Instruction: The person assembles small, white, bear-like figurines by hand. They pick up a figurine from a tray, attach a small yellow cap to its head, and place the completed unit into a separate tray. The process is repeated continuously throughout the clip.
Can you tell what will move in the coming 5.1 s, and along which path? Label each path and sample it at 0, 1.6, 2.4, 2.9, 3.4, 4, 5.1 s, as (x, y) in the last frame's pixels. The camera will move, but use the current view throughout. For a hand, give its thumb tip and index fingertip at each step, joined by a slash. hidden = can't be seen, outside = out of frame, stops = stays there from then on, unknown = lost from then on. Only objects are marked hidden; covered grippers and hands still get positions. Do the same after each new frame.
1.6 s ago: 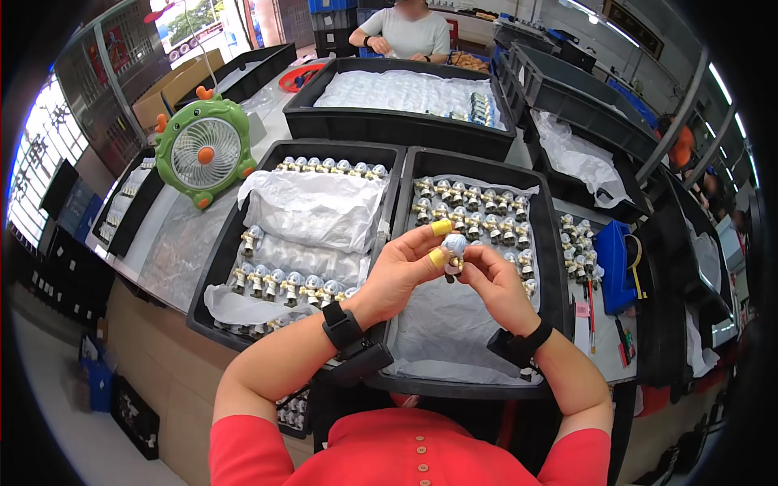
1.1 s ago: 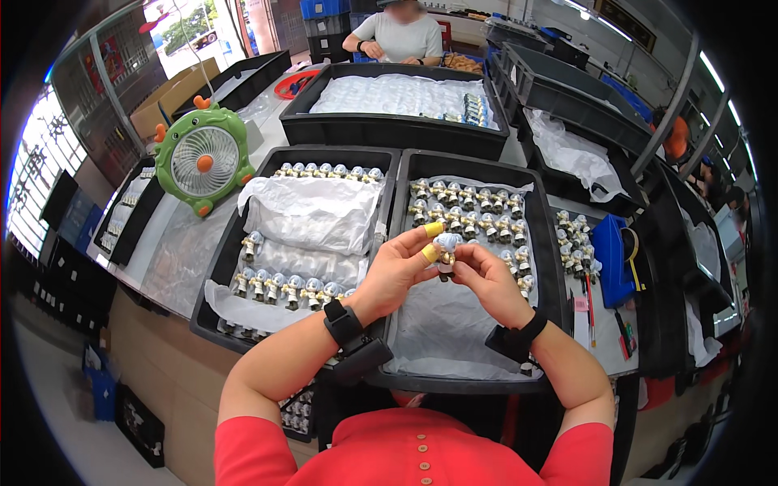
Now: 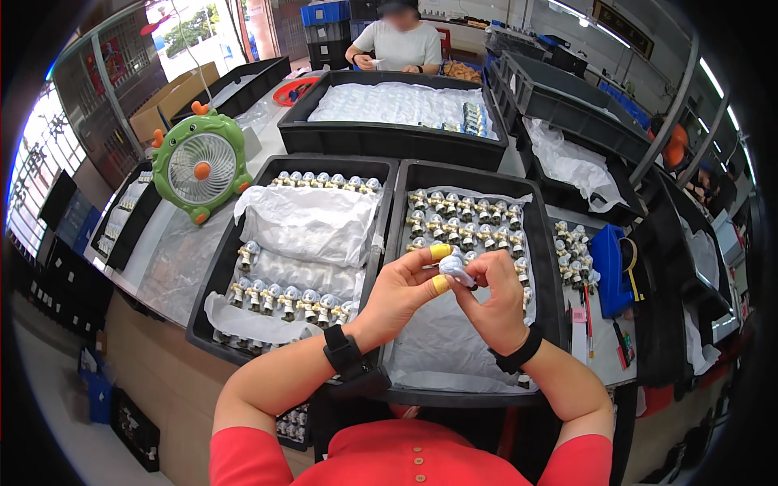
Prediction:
white figurine with pale blue head and gold trim: (456, 269) hidden (258, 255) stops
white figurine with pale blue head and gold trim: (525, 380) (525, 380) (525, 380) (527, 376) (514, 371) (446, 289) (437, 269)
left hand: (444, 274)/(450, 250) (276, 264)/(264, 246) (260, 260)/(247, 235) (257, 266)/(250, 252) (266, 258)/(256, 244) (441, 298)/(442, 260) (424, 277)/(432, 256)
right hand: (458, 284)/(468, 270) (455, 290)/(460, 246) (503, 354)/(495, 337) (528, 357)/(526, 356) (520, 368)/(517, 354) (442, 298)/(448, 258) (442, 292)/(447, 258)

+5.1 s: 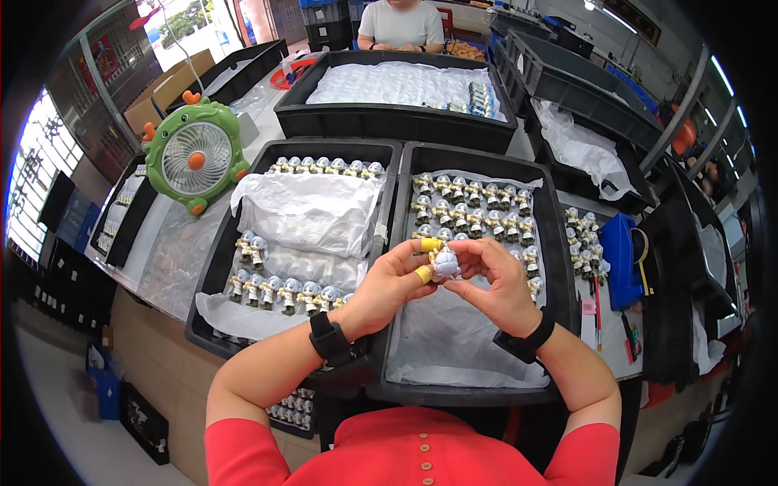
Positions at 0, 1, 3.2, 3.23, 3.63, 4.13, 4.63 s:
left hand: (430, 268)/(438, 246) (423, 253)/(452, 258) (417, 250)/(443, 241) (417, 250)/(443, 241) (418, 250)/(444, 243) (418, 245)/(442, 232) (419, 246)/(441, 235)
right hand: (450, 285)/(455, 249) (452, 286)/(456, 254) (442, 305)/(455, 261) (442, 305)/(455, 262) (439, 307)/(453, 265) (448, 295)/(461, 258) (444, 297)/(456, 252)

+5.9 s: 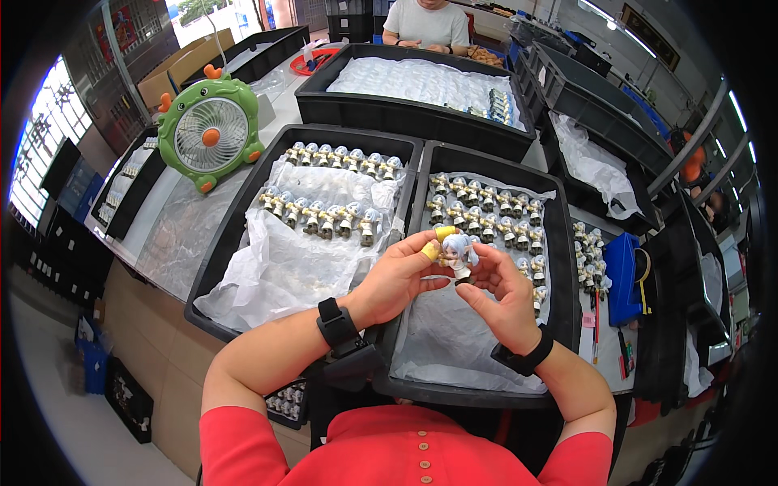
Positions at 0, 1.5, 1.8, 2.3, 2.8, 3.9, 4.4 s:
left hand: (435, 244)/(451, 231) (427, 231)/(454, 227) (430, 232)/(454, 227) (428, 233)/(451, 223) (428, 231)/(450, 226) (435, 236)/(444, 243) (432, 234)/(441, 243)
right hand: (462, 290)/(474, 245) (469, 279)/(470, 265) (470, 278)/(470, 265) (472, 275)/(469, 265) (472, 275)/(467, 264) (470, 274)/(454, 269) (471, 273)/(454, 269)

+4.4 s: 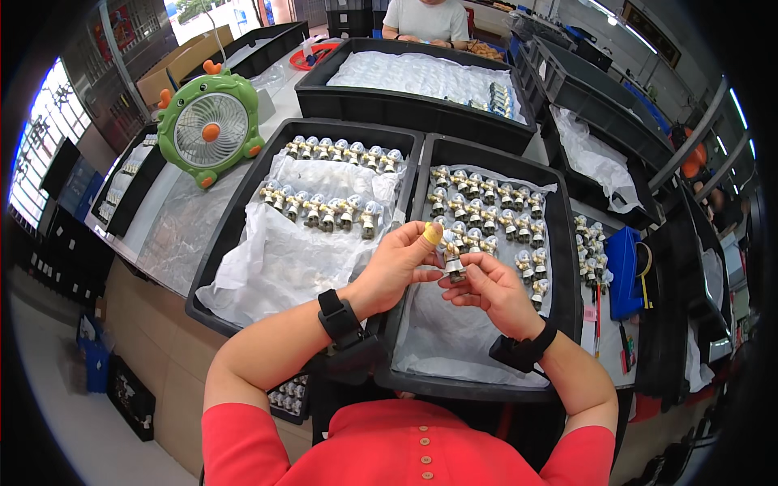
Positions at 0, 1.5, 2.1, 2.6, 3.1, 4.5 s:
white figurine with pale blue head and gold trim: (450, 255) (566, 477) hidden hidden hidden hidden
white figurine with pale blue head and gold trim: hidden (534, 325) (534, 325) (534, 325) (534, 325) (457, 268)
left hand: (433, 226)/(442, 236) (411, 232)/(422, 221) (431, 251)/(438, 240) (442, 258)/(448, 251) (454, 269)/(461, 264) (452, 269)/(457, 243)
right hand: (473, 265)/(455, 262) (559, 483)/(566, 483) (568, 478)/(578, 475) (580, 323)/(582, 311) (541, 322)/(543, 306) (462, 283)/(462, 244)

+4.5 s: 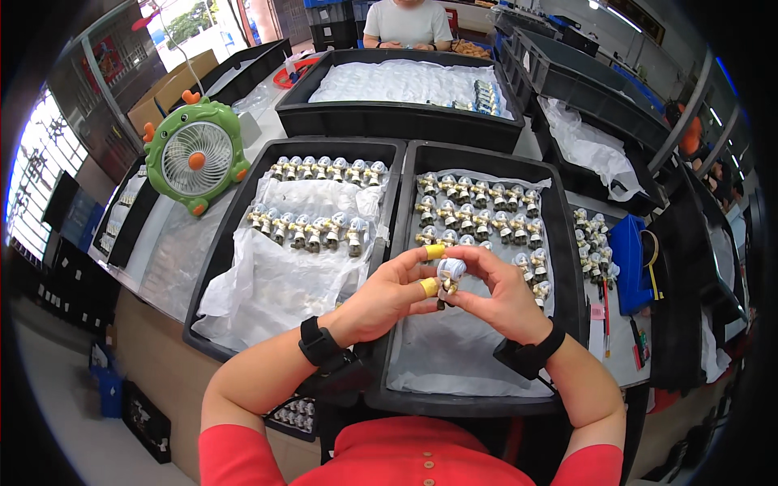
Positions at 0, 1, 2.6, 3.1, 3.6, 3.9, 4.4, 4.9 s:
white figurine with pale blue head and gold trim: (449, 278) (452, 268) (445, 271) (447, 279) (447, 281) (447, 278) (441, 273) (453, 261)
left hand: (439, 282)/(445, 253) (439, 272)/(450, 252) (436, 262)/(452, 245) (429, 258)/(462, 264) (430, 258)/(464, 265) (431, 256)/(465, 261) (423, 253)/(447, 242) (421, 252)/(447, 233)
right hand: (452, 295)/(449, 254) (462, 284)/(466, 239) (471, 277)/(463, 260) (459, 291)/(461, 257) (466, 280)/(460, 253) (475, 269)/(466, 248) (462, 290)/(461, 254) (458, 293)/(467, 248)

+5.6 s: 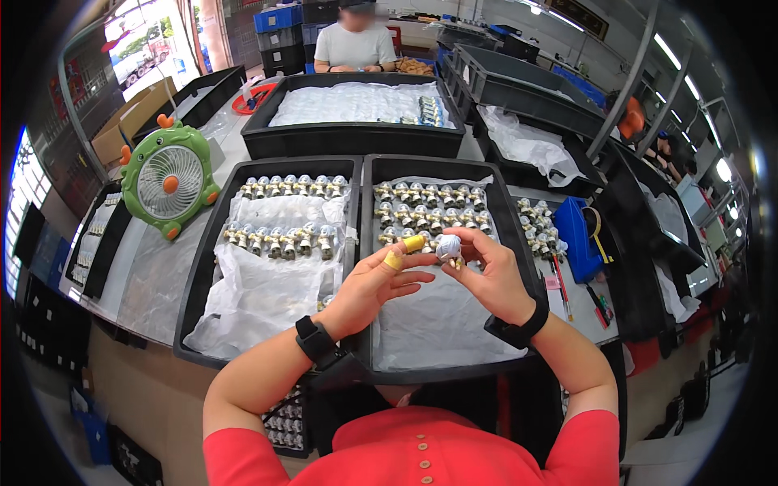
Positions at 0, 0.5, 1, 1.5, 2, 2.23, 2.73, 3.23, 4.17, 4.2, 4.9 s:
white figurine with pale blue head and gold trim: (449, 250) (548, 285) (626, 371) (588, 438) (590, 422) (589, 414) (590, 393) (600, 412) (588, 437) stops
left hand: (399, 251)/(419, 240) (400, 260)/(418, 254) (392, 264)/(407, 257) (397, 273)/(406, 258) (400, 280)/(408, 265) (402, 280)/(408, 267) (406, 285)/(414, 272) (408, 291)/(413, 273) (408, 296)/(412, 276) (408, 296)/(412, 275) (403, 292)/(403, 271)
right hand: (446, 267)/(447, 231) (539, 298)/(545, 263) (618, 380)/(624, 363) (574, 447)/(588, 437) (583, 429)/(594, 418) (581, 424)/(593, 411) (585, 402)/(596, 384) (591, 424)/(604, 409) (572, 449)/(586, 442) (571, 450)/(585, 443) (579, 447)/(588, 444)

